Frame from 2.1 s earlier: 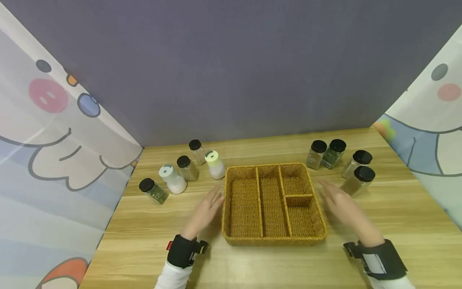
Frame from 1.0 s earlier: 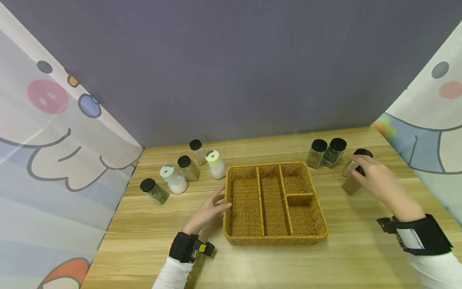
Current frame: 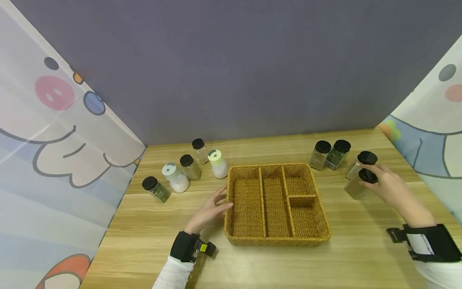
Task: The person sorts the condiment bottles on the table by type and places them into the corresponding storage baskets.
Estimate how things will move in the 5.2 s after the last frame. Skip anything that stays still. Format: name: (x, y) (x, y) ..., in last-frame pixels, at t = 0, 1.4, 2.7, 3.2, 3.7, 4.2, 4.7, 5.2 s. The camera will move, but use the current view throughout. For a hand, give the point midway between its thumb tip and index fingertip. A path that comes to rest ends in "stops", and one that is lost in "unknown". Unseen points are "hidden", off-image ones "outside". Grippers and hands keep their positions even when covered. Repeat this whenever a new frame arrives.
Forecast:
black-lidded jar of brown powder: (360, 184) (353, 177) (301, 159) (289, 162) (277, 165) (275, 168) (273, 171) (272, 175)
right hand: (367, 176) (359, 168) (302, 152) (286, 156) (275, 160) (271, 164) (270, 168) (269, 172)

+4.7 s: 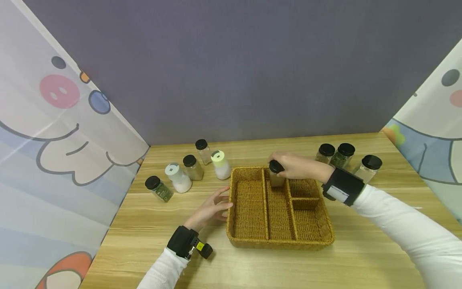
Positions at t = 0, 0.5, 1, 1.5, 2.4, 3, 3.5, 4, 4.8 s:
black-lidded jar of gray-green spice: (325, 153) (325, 153) (325, 153) (325, 153) (325, 153) (325, 153) (325, 153) (325, 153) (323, 163)
right hand: (273, 170) (273, 174) (273, 176) (272, 176) (272, 176) (283, 157) (300, 148) (313, 145) (322, 152)

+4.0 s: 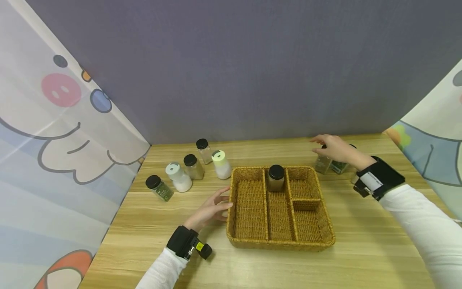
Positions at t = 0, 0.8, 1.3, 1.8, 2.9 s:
right hand: (314, 145) (323, 152) (324, 154) (325, 155) (321, 148)

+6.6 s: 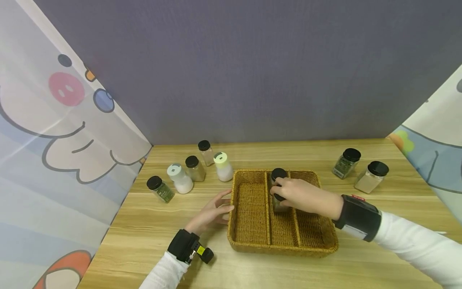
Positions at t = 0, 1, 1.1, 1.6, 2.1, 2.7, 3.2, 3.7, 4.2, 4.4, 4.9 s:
right hand: (279, 204) (278, 205) (278, 205) (277, 204) (278, 200) (289, 184) (309, 166) (325, 158) (340, 154) (343, 154) (349, 153)

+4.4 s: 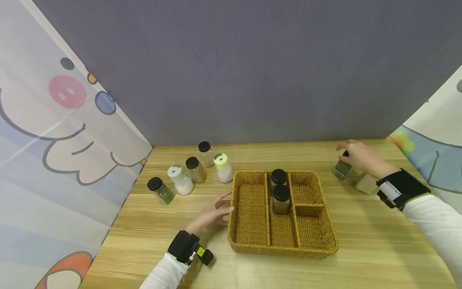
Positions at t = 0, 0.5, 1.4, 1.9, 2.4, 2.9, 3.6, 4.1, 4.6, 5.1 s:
black-lidded jar of green herbs: (344, 165) (344, 164) (339, 162) (334, 157) (325, 158) (316, 165) (309, 177) (306, 180) (305, 182) (303, 183)
right hand: (343, 154) (349, 154) (347, 152) (342, 148) (332, 149) (320, 157) (310, 170) (306, 175) (305, 178) (304, 179)

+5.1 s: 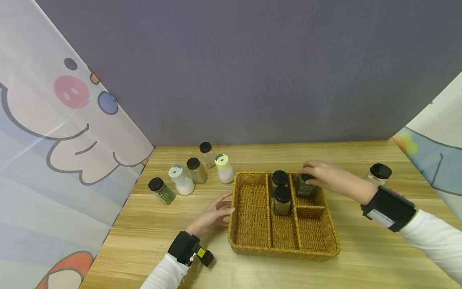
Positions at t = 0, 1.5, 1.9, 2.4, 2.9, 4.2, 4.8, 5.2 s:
right hand: (306, 180) (304, 181) (307, 176) (343, 169) (372, 171) (380, 175) stops

